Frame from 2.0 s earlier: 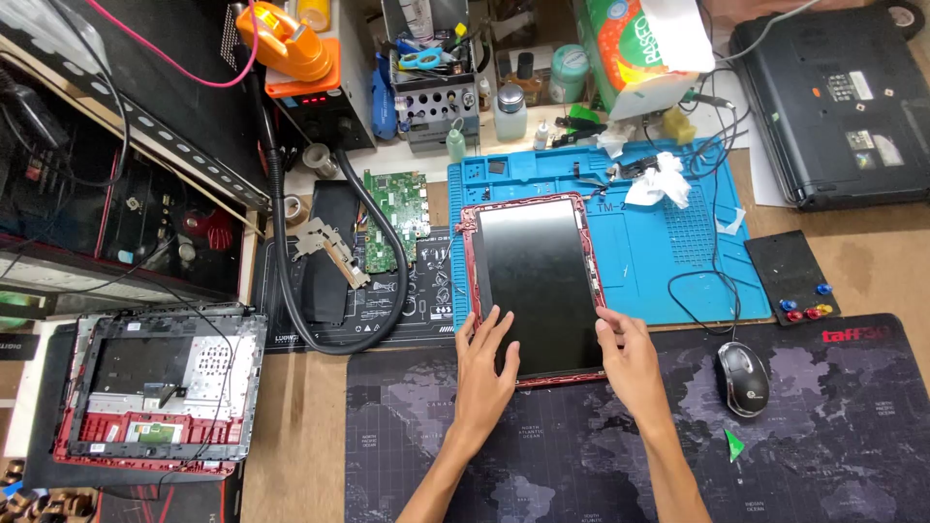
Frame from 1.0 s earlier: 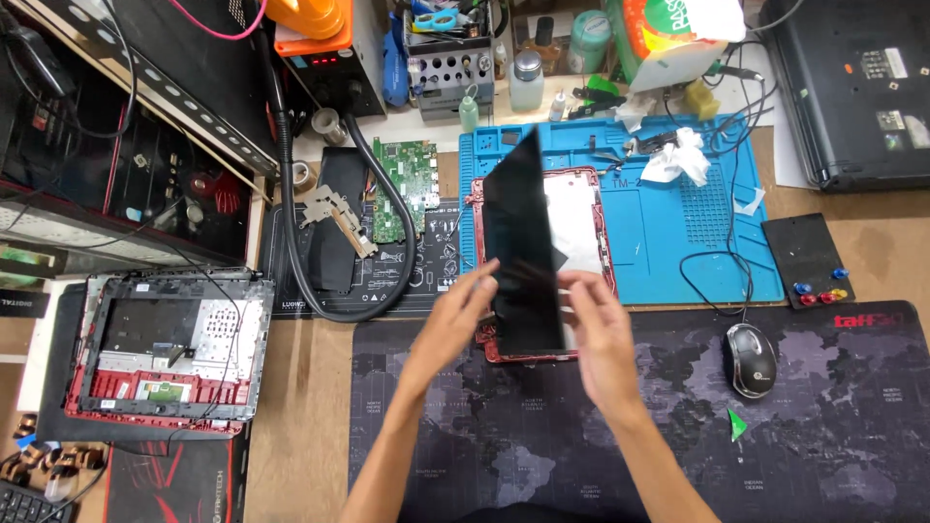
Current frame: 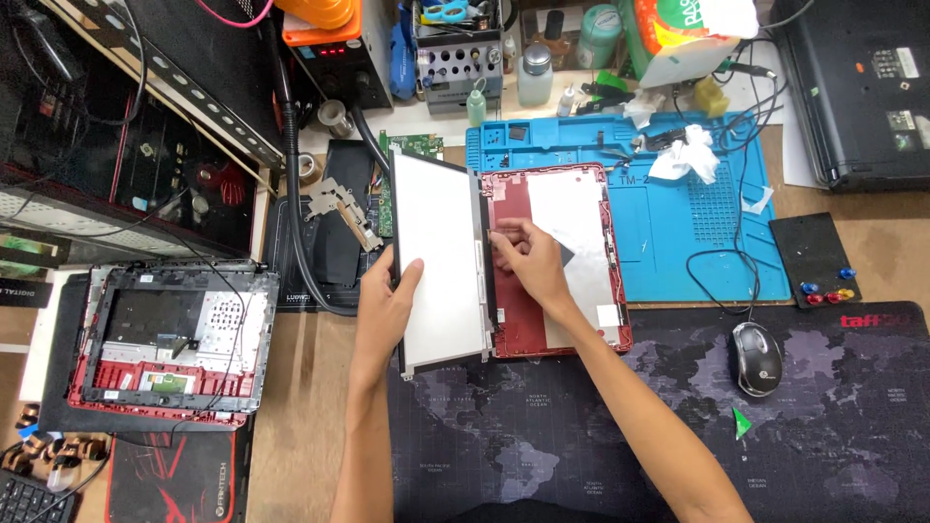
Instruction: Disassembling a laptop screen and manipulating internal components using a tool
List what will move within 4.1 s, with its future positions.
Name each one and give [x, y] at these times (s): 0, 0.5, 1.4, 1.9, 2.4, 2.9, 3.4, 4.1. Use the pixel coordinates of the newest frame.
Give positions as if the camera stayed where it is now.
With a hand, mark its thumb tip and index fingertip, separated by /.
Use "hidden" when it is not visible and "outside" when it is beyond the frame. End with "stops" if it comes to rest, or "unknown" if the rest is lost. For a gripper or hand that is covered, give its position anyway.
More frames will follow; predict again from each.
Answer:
laptop LCD panel with white back: [440, 261] [461, 261] [452, 258] [443, 266] [442, 270] [375, 274] [505, 284] [617, 308]
left hand: [417, 257]/[428, 250] [451, 257]/[452, 240] [427, 265]/[439, 245] [419, 265]/[429, 239] [418, 267]/[426, 243] [337, 285]/[344, 267] [456, 294]/[436, 280] [560, 317]/[574, 298]
right hand: [490, 237]/[496, 225] [495, 240]/[494, 232] [500, 241]/[496, 238] [496, 244]/[494, 245] [497, 247]/[493, 247] [500, 237]/[498, 240] [585, 269]/[568, 259] [706, 368]/[699, 339]

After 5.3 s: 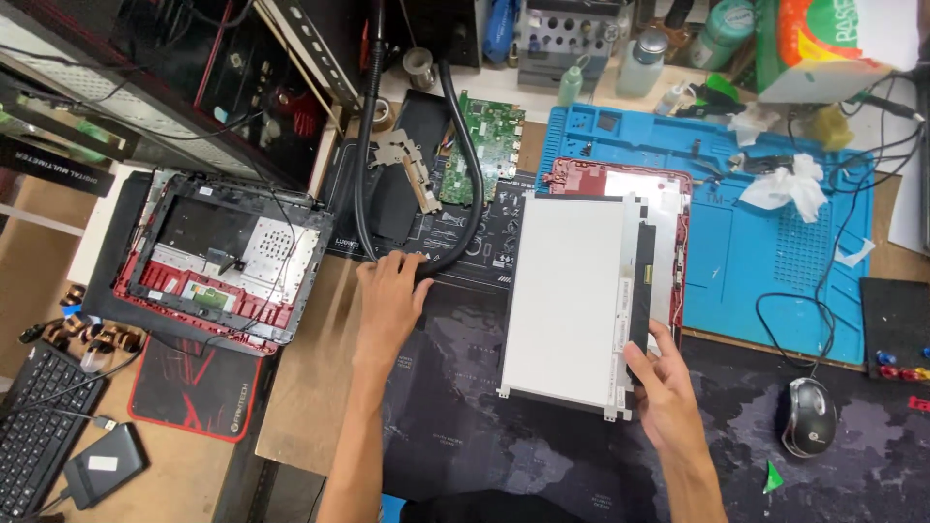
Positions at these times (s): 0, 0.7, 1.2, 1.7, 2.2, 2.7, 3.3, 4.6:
laptop LCD panel with white back: [575, 302] [417, 255] [407, 259] stops
red laptop lid with silver foil lining: [639, 232] [639, 232] [639, 232] [639, 232] [621, 267] [618, 271] [615, 306] [615, 318]
left hand: [427, 280]/[423, 261] [416, 269]/[414, 258] [426, 277]/[425, 265] [502, 292]/[501, 273] [564, 294]/[559, 266] [548, 282]/[539, 232] [558, 257]/[595, 238] [566, 276]/[560, 234]
right hand: [631, 349]/[647, 313] [452, 296]/[459, 271] [453, 309]/[466, 270] [631, 300]/[638, 276] [666, 304]/[679, 288] [704, 304]/[697, 302] [766, 329]/[773, 325] [682, 328]/[679, 321]

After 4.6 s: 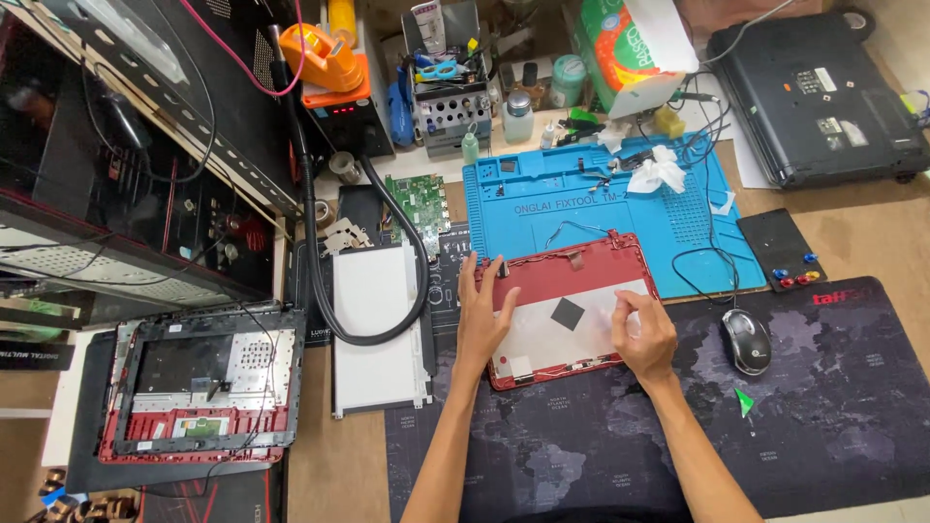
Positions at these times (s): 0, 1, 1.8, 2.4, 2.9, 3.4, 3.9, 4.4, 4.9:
thin metal tweezers: hidden hidden hidden [484, 119] [524, 118] [596, 222] [610, 215] [592, 236] [588, 239]
left hand: [517, 290]/[500, 258] [512, 289]/[498, 259] [509, 285]/[493, 255] [504, 284]/[491, 254] [503, 281]/[491, 254] [507, 283]/[494, 254] [524, 284]/[527, 263] [543, 276]/[548, 262] [542, 276]/[548, 262]
right hand: [623, 301]/[618, 296] [627, 301]/[621, 295] [542, 202]/[535, 197] [473, 113]/[476, 111] [544, 106]/[542, 100] [598, 230]/[576, 214] [602, 224]/[585, 219] [586, 243]/[581, 231] [577, 243]/[577, 236]

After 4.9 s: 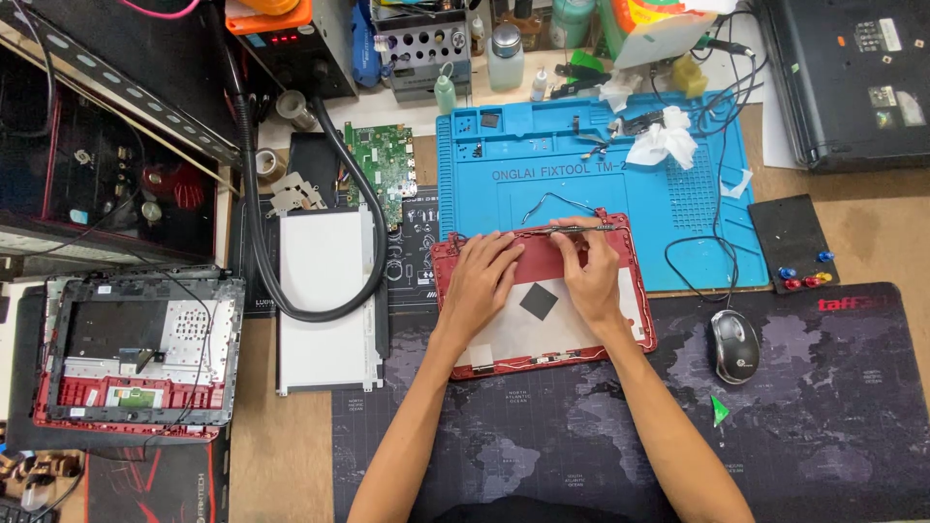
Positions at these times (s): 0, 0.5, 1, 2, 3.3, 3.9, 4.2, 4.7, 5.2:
thin metal tweezers: [570, 228] [577, 227] [585, 227] [532, 239] [503, 237] [497, 240] [502, 241] [483, 238] [491, 241]
left hand: [515, 264]/[523, 248] [516, 264]/[524, 248] [504, 266]/[514, 252] [470, 267]/[476, 249] [439, 250]/[448, 241] [440, 252]/[449, 240] [439, 253]/[450, 239] [434, 250]/[448, 239] [432, 248]/[451, 237]
right hand: [557, 231]/[558, 222] [559, 228]/[559, 225] [562, 232]/[567, 226] [519, 241]/[520, 238] [493, 244]/[495, 234] [489, 244]/[489, 241] [491, 243]/[494, 239] [466, 247]/[469, 240] [468, 247]/[471, 243]

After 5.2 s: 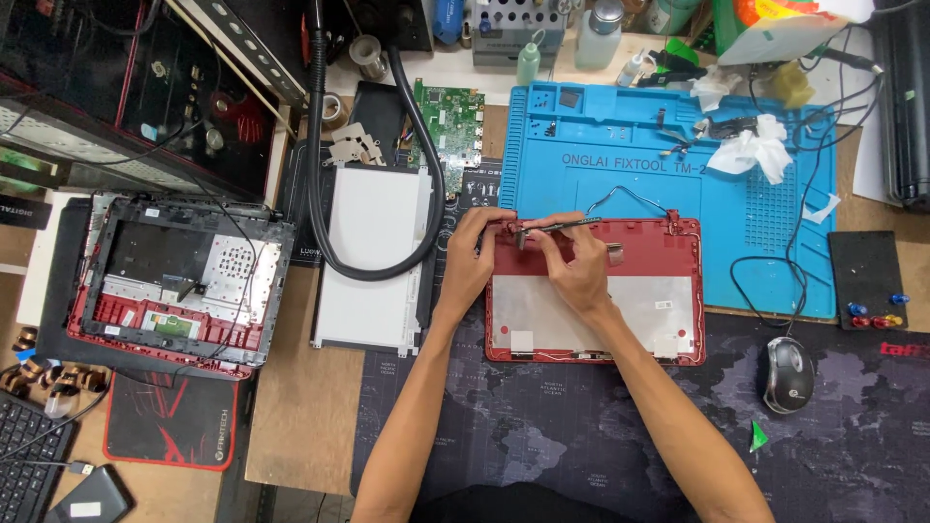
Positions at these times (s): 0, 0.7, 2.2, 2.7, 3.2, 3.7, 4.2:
red laptop lid with silver foil lining: [594, 291] [599, 293] [551, 338] [556, 339] [556, 335] [565, 342] [563, 340]
thin metal tweezers: [558, 225] [593, 216] [707, 263] [711, 258] [756, 254] [706, 263] [710, 255]
left hand: [494, 223]/[517, 215] [499, 261]/[488, 244] [578, 233]/[601, 214] [581, 235]/[604, 216] [586, 230]/[601, 213] [587, 258]/[621, 216] [575, 253]/[621, 212]
right hand: [532, 228]/[537, 225] [568, 217]/[571, 213] [667, 256]/[683, 251] [672, 252]/[685, 251] [715, 243]/[731, 238] [664, 251]/[675, 252] [669, 251]/[683, 252]

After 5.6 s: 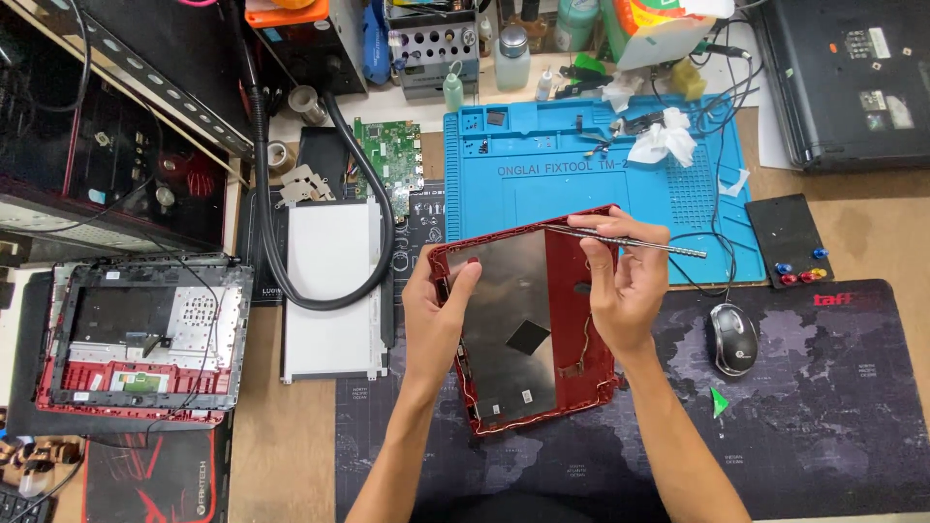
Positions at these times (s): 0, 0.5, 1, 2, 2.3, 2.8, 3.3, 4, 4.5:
red laptop lid with silver foil lining: [529, 323] [529, 321] [535, 322] [543, 323] [543, 322] [544, 323] [544, 321] [556, 317] [556, 319]
thin metal tweezers: [628, 241] [631, 233] [609, 261] [599, 266] [585, 270] [583, 267] [605, 250] [592, 253] [572, 259]
left hand: [477, 270]/[472, 259] [476, 265]/[473, 256] [485, 265]/[481, 257] [494, 261]/[489, 246] [494, 261]/[491, 245] [499, 258]/[495, 243] [492, 261]/[491, 244] [496, 258]/[505, 248] [499, 270]/[507, 269]
right hand: [587, 235]/[603, 234] [593, 235]/[609, 233] [562, 250]/[577, 254] [552, 255]/[568, 257] [545, 263]/[557, 267] [536, 263]/[551, 262] [564, 247]/[579, 248] [544, 248]/[559, 245] [528, 252]/[539, 245]

